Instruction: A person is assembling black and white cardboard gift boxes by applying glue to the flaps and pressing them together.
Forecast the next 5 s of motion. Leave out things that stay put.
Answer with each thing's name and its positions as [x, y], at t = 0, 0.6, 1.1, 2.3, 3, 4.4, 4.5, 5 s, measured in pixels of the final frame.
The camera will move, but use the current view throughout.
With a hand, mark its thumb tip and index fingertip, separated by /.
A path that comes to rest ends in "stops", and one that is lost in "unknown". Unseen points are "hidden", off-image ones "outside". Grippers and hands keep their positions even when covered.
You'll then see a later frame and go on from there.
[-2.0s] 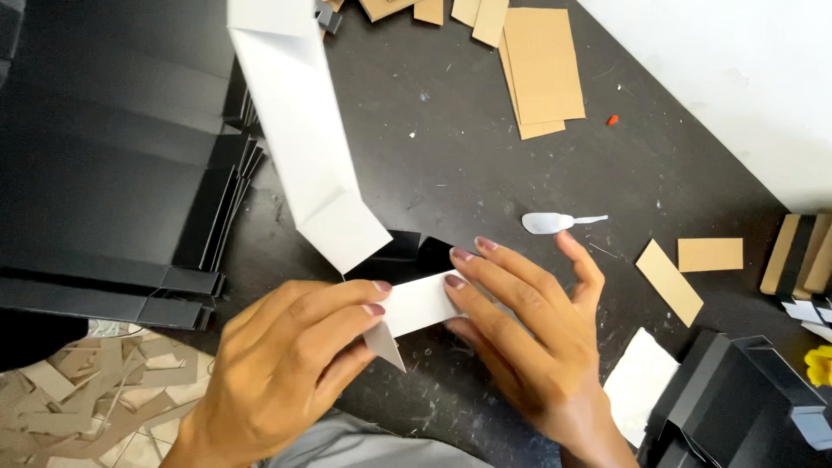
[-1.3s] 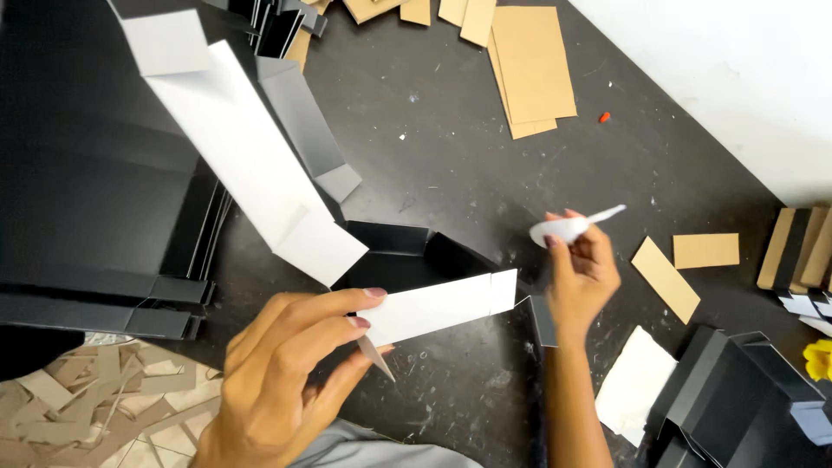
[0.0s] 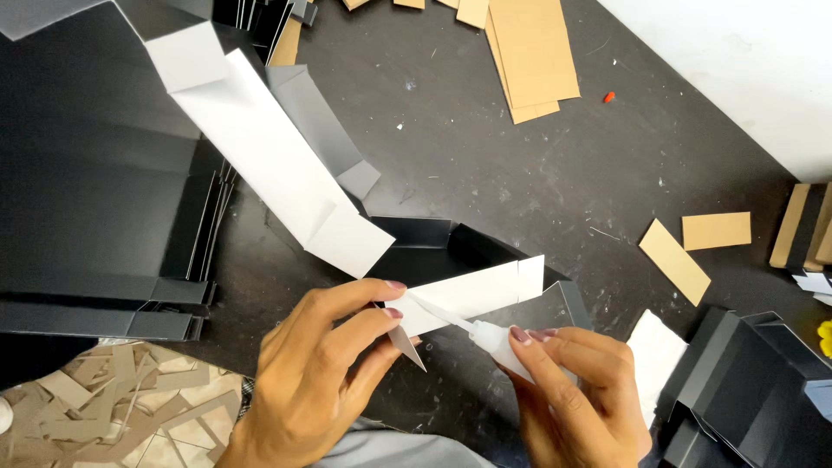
black and white cardboard gift box: [348, 241] [355, 239] [355, 238] [366, 227] [343, 253] stops
small white glue bottle: [497, 343] [502, 343] [505, 344] [645, 219] [549, 173] stops
left hand: [404, 324]/[386, 310] [401, 324]/[390, 316] [399, 321]/[396, 313] [418, 315]/[417, 298] [397, 339]/[387, 330] [398, 338]/[420, 309] [398, 342]/[420, 309] [394, 344]/[420, 307]
right hand: [503, 352]/[514, 336] [518, 349]/[516, 336] [514, 353]/[518, 339] [611, 229]/[639, 208] [534, 181]/[541, 164] [459, 339]/[475, 332] [457, 341]/[475, 333] [490, 331]/[456, 353]

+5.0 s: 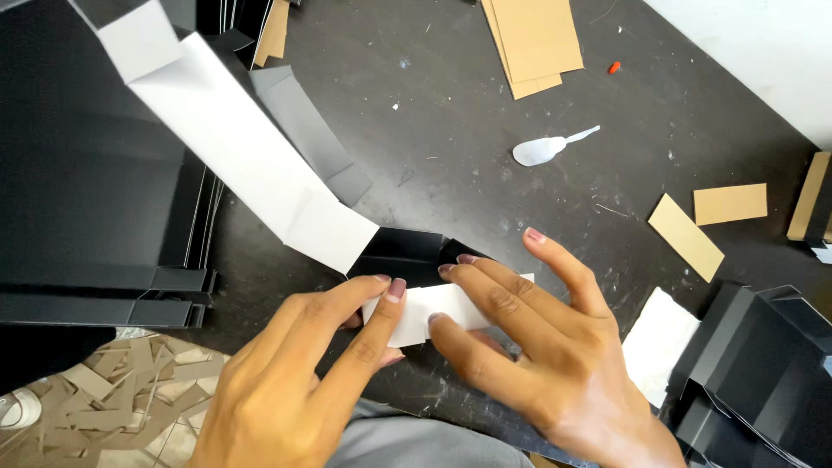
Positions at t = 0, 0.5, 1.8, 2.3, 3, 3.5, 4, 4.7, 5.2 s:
black and white cardboard gift box: [330, 231] [364, 204] [362, 203] [390, 177] [423, 171] [391, 175] [319, 204] [332, 191] [336, 210]
small white glue bottle: [545, 149] [545, 149] [545, 149] [545, 149] [545, 149] [545, 149] [545, 149] [545, 158] [600, 301]
left hand: [382, 325]/[405, 285] [442, 315]/[440, 259] [391, 324]/[413, 321] [392, 332]/[332, 240] [433, 365]/[362, 221] [434, 331]/[420, 283] [418, 305]/[430, 289] [440, 249]/[436, 235] [453, 256]/[449, 237]
right hand: [479, 309]/[445, 332] [498, 302]/[458, 301] [464, 323]/[473, 321] [434, 298]/[443, 302] [397, 342]/[400, 359] [392, 331]/[403, 338] [444, 229]/[396, 208] [538, 167]/[546, 150] [616, 300]/[629, 286]

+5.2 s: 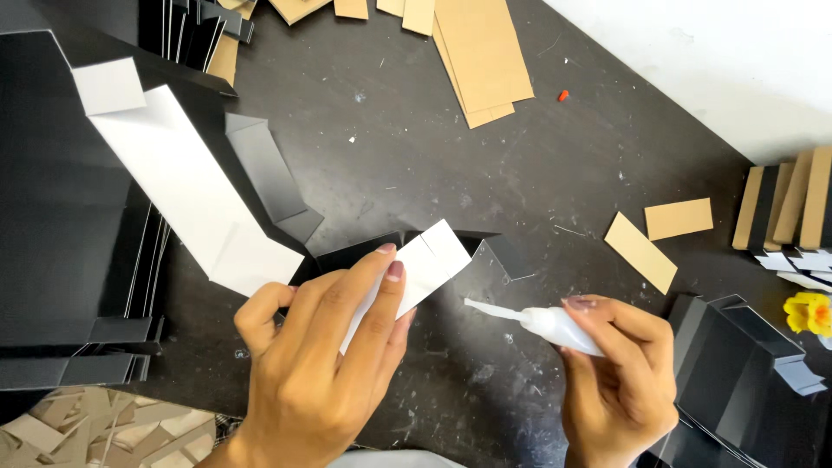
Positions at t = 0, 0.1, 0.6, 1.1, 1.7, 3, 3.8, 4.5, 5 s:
black and white cardboard gift box: [276, 254] [275, 258] [273, 266] [278, 265] [274, 264] [274, 263] [262, 268] [262, 272] [266, 255]
small white glue bottle: [553, 325] [540, 325] [531, 327] [536, 322] [592, 305] [531, 232] [515, 219] stops
left hand: [400, 293]/[393, 275] [399, 296]/[393, 279] [400, 296]/[398, 287] [402, 300]/[399, 284] [402, 296]/[398, 283] [399, 310]/[398, 297] [384, 320]/[385, 311] [379, 325]/[385, 320] [380, 323]/[388, 317]
right hand: [566, 324]/[576, 311] [553, 327]/[563, 311] [559, 326]/[548, 315] [564, 317]/[554, 313] [585, 309]/[609, 288] [526, 242]/[531, 227] [579, 291]/[611, 260] [452, 341]/[455, 318] [445, 338]/[449, 318]

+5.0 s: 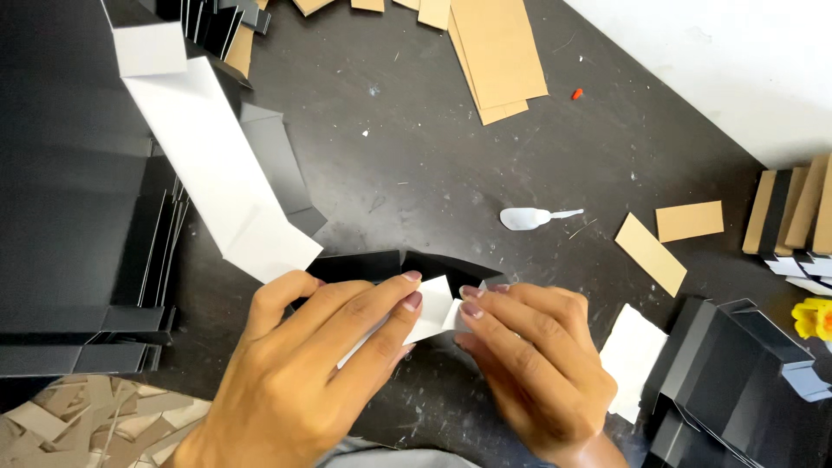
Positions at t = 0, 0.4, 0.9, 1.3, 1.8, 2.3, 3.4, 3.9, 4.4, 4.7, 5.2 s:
black and white cardboard gift box: [286, 247] [313, 227] [319, 229] [313, 228] [268, 254] [267, 256] [277, 263] [262, 275] [274, 250] [287, 252] [287, 250]
left hand: [400, 318]/[408, 312] [415, 309]/[436, 296] [428, 312]/[452, 293] [416, 326]/[458, 297] [403, 341]/[447, 314] [419, 381]/[451, 276] [327, 379]/[335, 409] [340, 401]/[326, 408] [382, 338]/[416, 298] [392, 330]/[416, 306] [369, 312]/[422, 285]
right hand: [463, 335]/[468, 315] [494, 353]/[453, 329] [489, 349]/[451, 329] [468, 336]/[445, 334] [464, 331]/[432, 346] [445, 350]/[525, 351] [421, 314]/[401, 321] [429, 347]/[407, 319] [447, 330]/[464, 321] [449, 351]/[464, 327] [597, 263]/[579, 257]

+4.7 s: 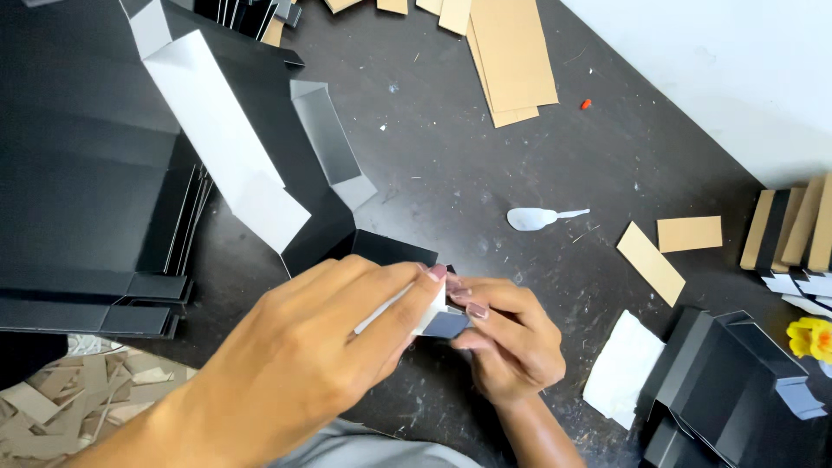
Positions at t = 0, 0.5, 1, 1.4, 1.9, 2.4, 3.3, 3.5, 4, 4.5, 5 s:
black and white cardboard gift box: [312, 227] [317, 222] [328, 210] [323, 210] [336, 207] [339, 205] [347, 202] [346, 201] [340, 203] stops
small white glue bottle: [538, 218] [538, 218] [545, 228] [574, 318] [569, 311] [571, 306] [579, 306] [579, 300] [556, 253] [542, 219] [542, 219]
left hand: [409, 304]/[434, 281] [388, 286]/[441, 262] [423, 278]/[446, 244] [435, 259]/[464, 240] [445, 264]/[479, 243] [446, 263]/[482, 242] [454, 262]/[486, 241] [450, 265]/[486, 241] [440, 262]/[478, 242] [416, 269]/[466, 248] [413, 277]/[471, 264]
right hand: [457, 335]/[473, 311] [601, 262]/[584, 256] [526, 232]/[535, 212] [565, 301]/[584, 297] [562, 299]/[575, 291] [568, 300]/[577, 288] [573, 305]/[581, 293] [567, 302]/[579, 283] [537, 264]/[542, 248] [530, 253]/[562, 216] [559, 304]/[506, 298]

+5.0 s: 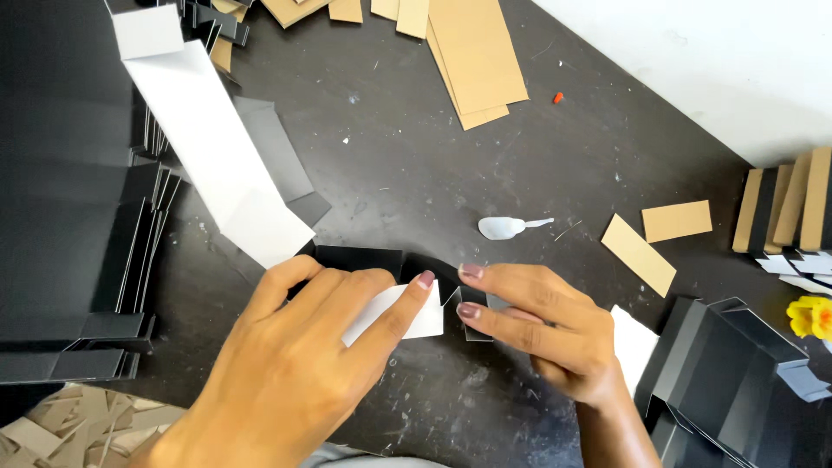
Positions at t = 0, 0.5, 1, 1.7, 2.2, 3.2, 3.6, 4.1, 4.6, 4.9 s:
black and white cardboard gift box: [276, 231] [287, 235] [289, 239] [298, 241] [296, 243] [288, 235] [280, 235] [259, 234] [306, 275] [352, 235]
left hand: [359, 301]/[418, 284] [386, 311]/[415, 283] [395, 308]/[414, 282] [398, 308]/[418, 284] [400, 317]/[418, 288] [420, 300]/[425, 309] [399, 335]/[409, 351] [352, 382]/[395, 406] outside/[92, 454] outside/[138, 378]
right hand: [518, 317]/[466, 313] [473, 333]/[452, 318] [474, 340]/[447, 318] [464, 328]/[444, 319] [459, 333]/[449, 327] [445, 323]/[450, 313] [443, 383]/[456, 314] [426, 376]/[415, 349] [462, 311]/[460, 230] [456, 279]/[430, 256]

